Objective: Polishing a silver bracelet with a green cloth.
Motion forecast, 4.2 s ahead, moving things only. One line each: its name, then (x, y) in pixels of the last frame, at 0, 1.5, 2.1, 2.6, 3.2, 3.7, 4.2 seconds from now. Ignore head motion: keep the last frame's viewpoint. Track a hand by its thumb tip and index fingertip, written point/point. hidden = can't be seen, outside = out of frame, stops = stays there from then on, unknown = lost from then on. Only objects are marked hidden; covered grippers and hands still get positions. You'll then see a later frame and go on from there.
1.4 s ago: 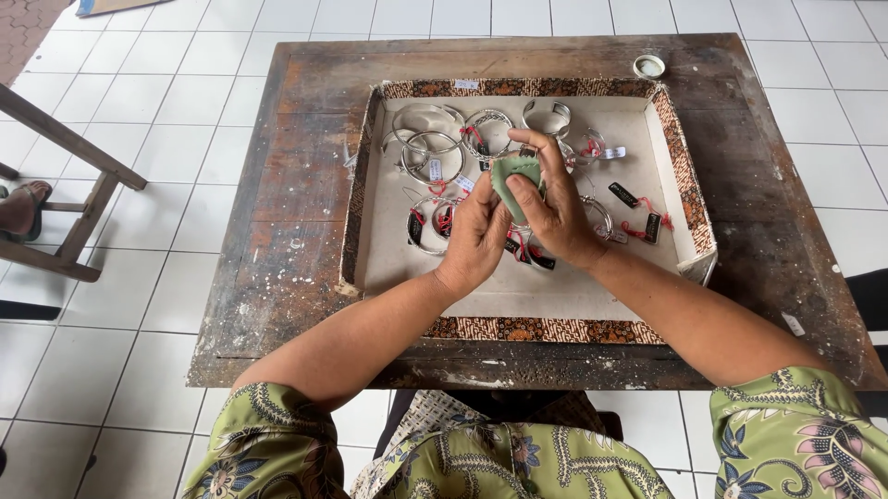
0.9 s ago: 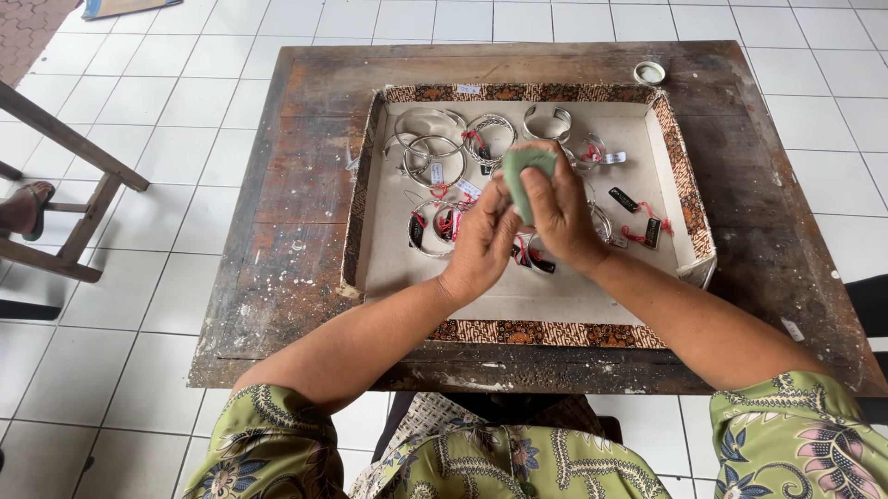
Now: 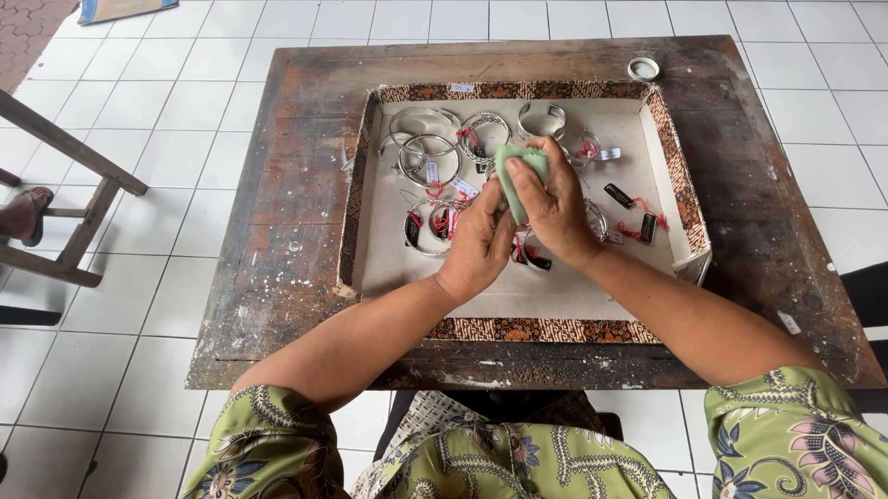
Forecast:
green polishing cloth: (518, 175) (533, 158) (511, 172) (535, 160) (520, 166) (521, 166) (527, 159)
right hand: (522, 162)/(522, 150) (530, 142)/(497, 154) (501, 173)/(502, 140) (530, 153)/(507, 161) (511, 165)/(499, 150) (512, 159)/(506, 160) (518, 164)/(501, 160)

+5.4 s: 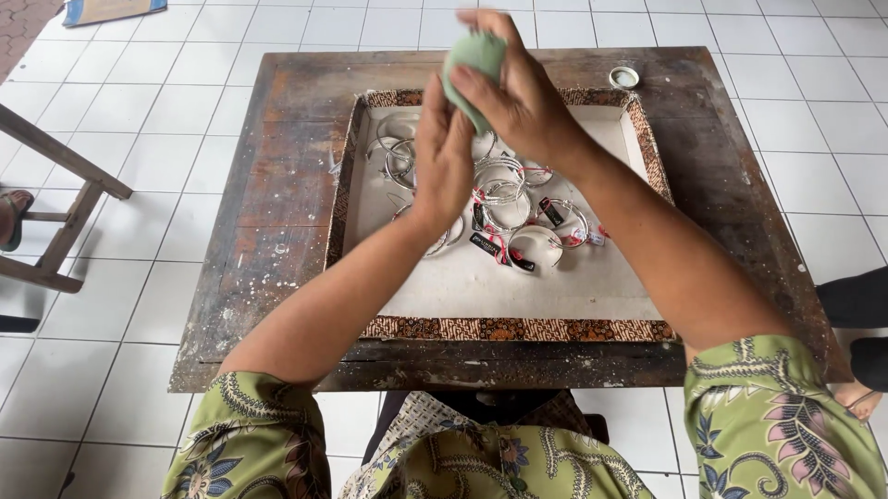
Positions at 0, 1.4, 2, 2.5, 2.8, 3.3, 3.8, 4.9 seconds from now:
green polishing cloth: (473, 72) (516, 151) (524, 154) (519, 151) (542, 129) (537, 140) (537, 142) (634, 82)
silver cuff bracelet with dark stone: hidden hidden hidden hidden (517, 176) (508, 170) (499, 165) (502, 115)
left hand: (471, 99)/(477, 90) (505, 189)/(508, 188) (506, 190)/(511, 189) (498, 183)/(506, 173) (515, 185)/(524, 179) (518, 183)/(496, 134) (527, 189)/(495, 105) (518, 160)/(484, 57)
right hand: (456, 71)/(457, 21) (500, 154)/(498, 128) (504, 150)/(504, 129) (499, 153)/(507, 120) (536, 119)/(514, 116) (515, 142)/(511, 116) (514, 142)/(499, 136) (612, 65)/(608, 30)

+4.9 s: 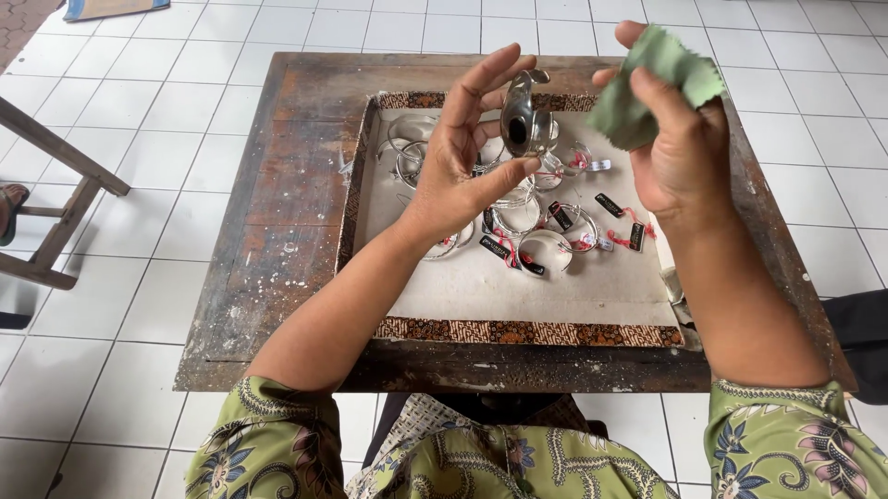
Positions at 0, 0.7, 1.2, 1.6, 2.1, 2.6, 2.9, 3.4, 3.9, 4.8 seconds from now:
green polishing cloth: (655, 86) (586, 139) (568, 154) (592, 156) (568, 170) (534, 245) (533, 235) (578, 165) (605, 164) (539, 217)
silver cuff bracelet with dark stone: (526, 115) (559, 149) (564, 163) (564, 164) (571, 185) (554, 236) (558, 224) (575, 199) (574, 176) (577, 198)
left hand: (540, 160)/(509, 56) (543, 178)/(578, 98) (572, 211)/(573, 108) (560, 199)/(556, 167) (576, 235)/(584, 124) (550, 237)/(604, 205) (549, 245)/(600, 179) (577, 245)/(578, 122) (570, 205)/(567, 103) (553, 242)/(602, 147)
right hand: (634, 68)/(631, 34) (559, 148)/(579, 118) (550, 138)/(587, 118) (576, 138)/(584, 128) (555, 157)/(586, 131) (521, 220)/(532, 234) (528, 212)/(528, 180) (564, 151)/(586, 116) (591, 151)/(589, 131) (532, 192)/(532, 206)

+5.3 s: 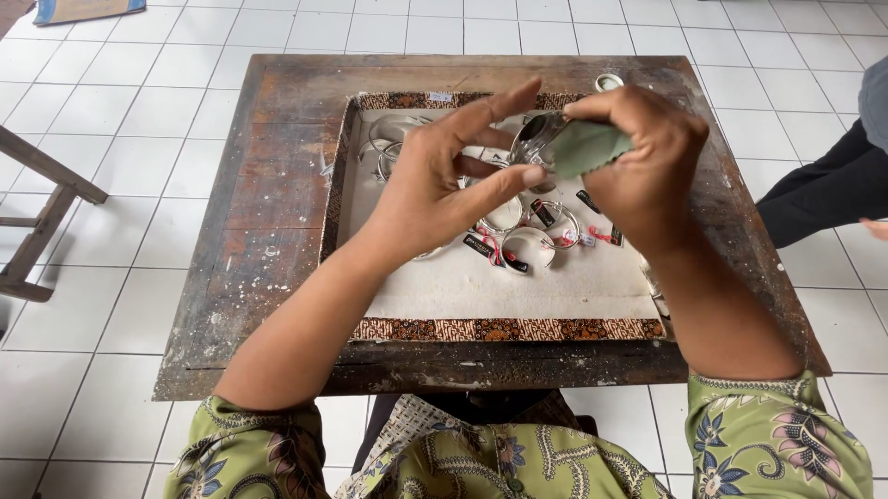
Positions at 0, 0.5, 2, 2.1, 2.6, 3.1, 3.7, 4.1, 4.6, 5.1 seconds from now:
green polishing cloth: (587, 146) (596, 123) (500, 142) (500, 151) (510, 178) (511, 201) (523, 210) (508, 209) (516, 206) (521, 201)
silver cuff bracelet with dark stone: (538, 148) (527, 122) (511, 169) (509, 172) (520, 190) (521, 204) (530, 230) (520, 210) (521, 223) (525, 224)
left hand: (541, 177)/(535, 84) (500, 144)/(503, 100) (507, 168)/(505, 161) (509, 174)/(503, 159) (522, 211)/(502, 177) (534, 226)/(510, 189) (530, 236)/(521, 210) (535, 231)/(507, 189) (517, 221)/(515, 210) (518, 217)/(524, 218)
right hand: (565, 114)/(571, 117) (574, 94)/(601, 84) (520, 135)/(509, 135) (516, 147)/(500, 138) (528, 172)/(517, 163) (527, 197)/(514, 169) (525, 211)/(532, 193) (521, 202)/(512, 176) (543, 197)/(519, 183) (538, 204)/(528, 184)

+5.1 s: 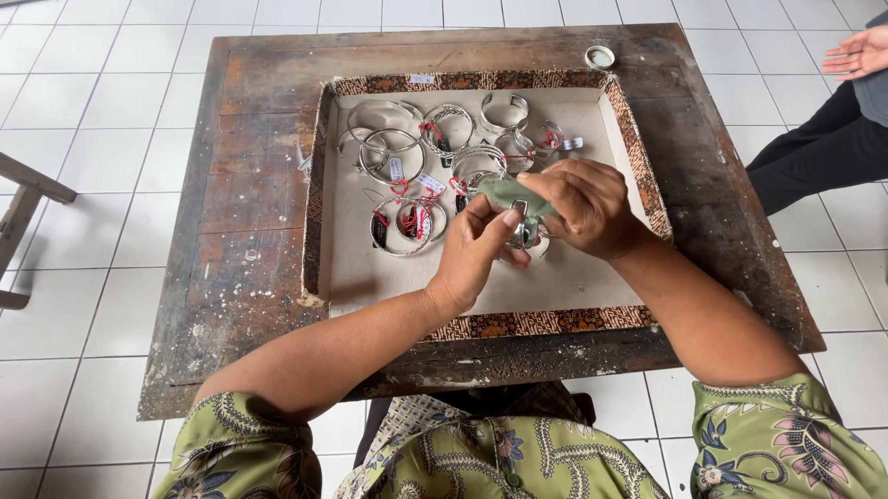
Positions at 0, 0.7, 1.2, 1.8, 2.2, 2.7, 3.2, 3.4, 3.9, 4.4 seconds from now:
silver cuff bracelet with dark stone: (520, 216) (525, 199) (525, 204) (530, 216) (529, 194) (531, 210) (538, 213) (534, 196) (541, 193) (532, 196)
left hand: (513, 210)/(518, 208) (538, 229)/(507, 165) (529, 208)/(507, 206) (533, 218)/(521, 204) (545, 231)/(513, 165) (528, 208)/(513, 201) (552, 244)/(516, 194) (549, 236)/(512, 169) (544, 229)/(540, 159) (532, 218)/(510, 187)
right hand: (535, 198)/(523, 176) (510, 190)/(517, 162) (526, 174)/(524, 172) (525, 198)/(528, 169) (513, 177)/(514, 150) (545, 175)/(523, 164) (541, 187)/(527, 167) (515, 178)/(516, 155) (504, 201)/(498, 177) (525, 172)/(531, 158)

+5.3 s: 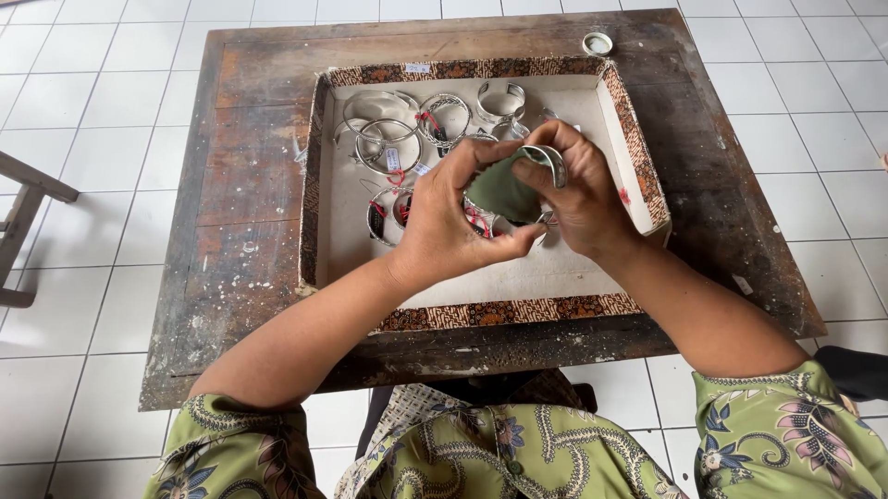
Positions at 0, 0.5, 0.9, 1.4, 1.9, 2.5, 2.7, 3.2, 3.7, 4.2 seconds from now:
green polishing cloth: (505, 187) (520, 223) (507, 181) (521, 169) (526, 172) (494, 194) (494, 204) (505, 179) (505, 171) (520, 181)
silver cuff bracelet with dark stone: (537, 177) (537, 200) (536, 176) (525, 184) (491, 163) (477, 153) (476, 153) (485, 154) (490, 137) (503, 141)
left hand: (542, 223)/(514, 147) (519, 218)/(548, 172) (534, 221)/(534, 139) (531, 192)/(519, 170) (495, 149)/(502, 138) (474, 147)/(490, 149) (463, 140)/(492, 152) (482, 157)/(488, 143) (479, 148)/(479, 120) (482, 144)/(494, 116)
right hand: (514, 162)/(523, 151) (498, 202)/(490, 204) (498, 171)/(507, 153) (522, 151)/(534, 135) (527, 154)/(525, 138) (490, 188)/(505, 178) (484, 197)/(489, 182) (495, 172)/(518, 175) (498, 172)/(518, 149) (529, 170)/(526, 148)

